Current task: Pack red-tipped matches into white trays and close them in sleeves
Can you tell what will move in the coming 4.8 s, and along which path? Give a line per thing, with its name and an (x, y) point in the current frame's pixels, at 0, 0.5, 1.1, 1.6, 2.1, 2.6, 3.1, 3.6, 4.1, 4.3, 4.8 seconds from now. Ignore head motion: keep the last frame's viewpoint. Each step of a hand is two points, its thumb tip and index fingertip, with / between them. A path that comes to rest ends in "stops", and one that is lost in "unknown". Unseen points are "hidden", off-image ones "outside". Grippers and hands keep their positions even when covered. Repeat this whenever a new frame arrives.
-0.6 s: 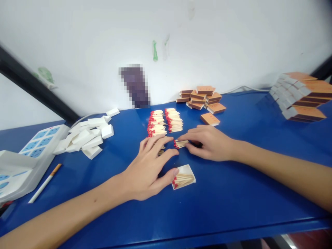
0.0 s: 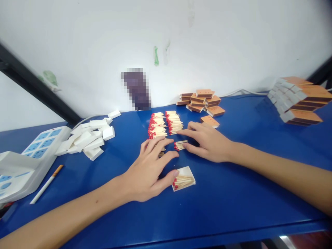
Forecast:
small bunch of red-tipped matches: (181, 145) (181, 145) (181, 145) (181, 145) (181, 145) (181, 144) (181, 143) (183, 145) (183, 159) (178, 174) hidden
left hand: (175, 171)/(179, 158) (175, 172)/(179, 158) (175, 171)/(179, 158) (175, 171)/(179, 158) (175, 171)/(179, 158) (169, 175)/(170, 178) (178, 189)/(175, 170) (179, 186)/(177, 170) (178, 187)/(169, 174) (179, 189)/(170, 175) (177, 183)/(170, 176)
right hand: (183, 145)/(177, 135) (184, 144)/(176, 136) (184, 145)/(177, 137) (184, 144)/(177, 139) (184, 145)/(177, 138) (184, 146)/(179, 142) (186, 145)/(180, 144) (186, 145)/(184, 148) (186, 159)/(186, 163) (184, 174)/(185, 181) (188, 153)/(182, 150)

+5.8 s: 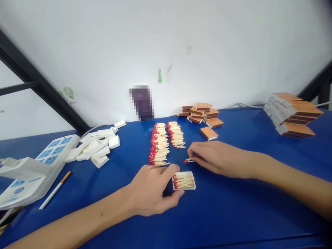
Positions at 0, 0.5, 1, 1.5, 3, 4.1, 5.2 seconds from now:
few red-tipped matches: (189, 160) (181, 179) hidden hidden hidden hidden hidden
small bunch of red-tipped matches: (179, 146) (179, 146) (179, 146) (179, 146) (179, 151) (182, 153) (182, 156)
left hand: (179, 190)/(177, 176) (181, 193)/(172, 182) (182, 193)/(173, 183) (182, 193)/(172, 180) (181, 194)/(175, 178) stops
right hand: (194, 159)/(196, 162) (188, 185)/(189, 185) (196, 162)/(197, 164) (183, 182)/(183, 182) (188, 152)/(185, 153) (189, 154)/(178, 151) (183, 156)/(184, 157)

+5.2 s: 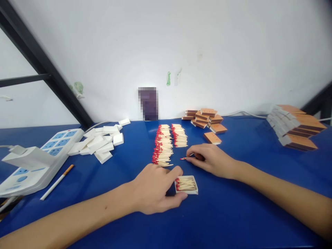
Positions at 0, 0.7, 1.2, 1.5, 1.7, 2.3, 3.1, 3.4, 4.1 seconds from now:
right hand: (187, 159)/(187, 159) (190, 157)/(190, 159) (189, 160)/(190, 158) (190, 159)/(191, 160) (192, 157)/(191, 160) (189, 156)/(187, 159) (189, 154)/(182, 148) stops

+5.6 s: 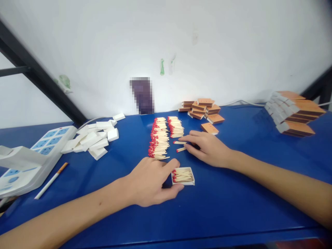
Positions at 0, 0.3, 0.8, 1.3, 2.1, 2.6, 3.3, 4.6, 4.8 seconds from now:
right hand: (186, 145)/(178, 142) (184, 148)/(176, 143) (184, 149)/(177, 147) (183, 149)/(178, 138) (184, 148)/(178, 139) (184, 148)/(177, 139) (184, 148)/(178, 140) (184, 152)/(180, 149) (183, 152)/(182, 153)

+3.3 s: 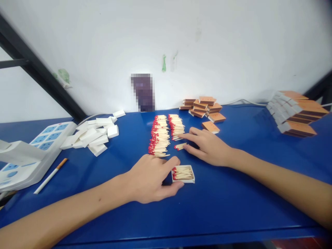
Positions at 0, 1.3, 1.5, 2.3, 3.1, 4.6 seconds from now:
small bunch of red-tipped matches: (181, 147) (181, 148) (182, 148) (189, 154) (192, 156) (183, 174)
right hand: (184, 146)/(178, 137) (184, 149)/(180, 147) (184, 150)/(182, 151) (190, 154)/(195, 156) (192, 157)/(190, 161) (192, 178)/(186, 181)

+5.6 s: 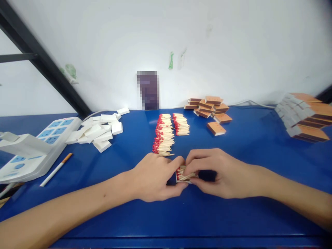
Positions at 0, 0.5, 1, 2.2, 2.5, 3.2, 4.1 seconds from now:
pair of red-tipped matches: hidden (194, 159) (193, 159) (189, 158) (188, 155) (190, 172) hidden
right hand: (196, 180)/(186, 183) (201, 161)/(193, 154) (202, 159)/(203, 161) (198, 158)/(199, 160) (197, 156)/(199, 158) (205, 174)/(207, 174) (193, 181)/(201, 180)

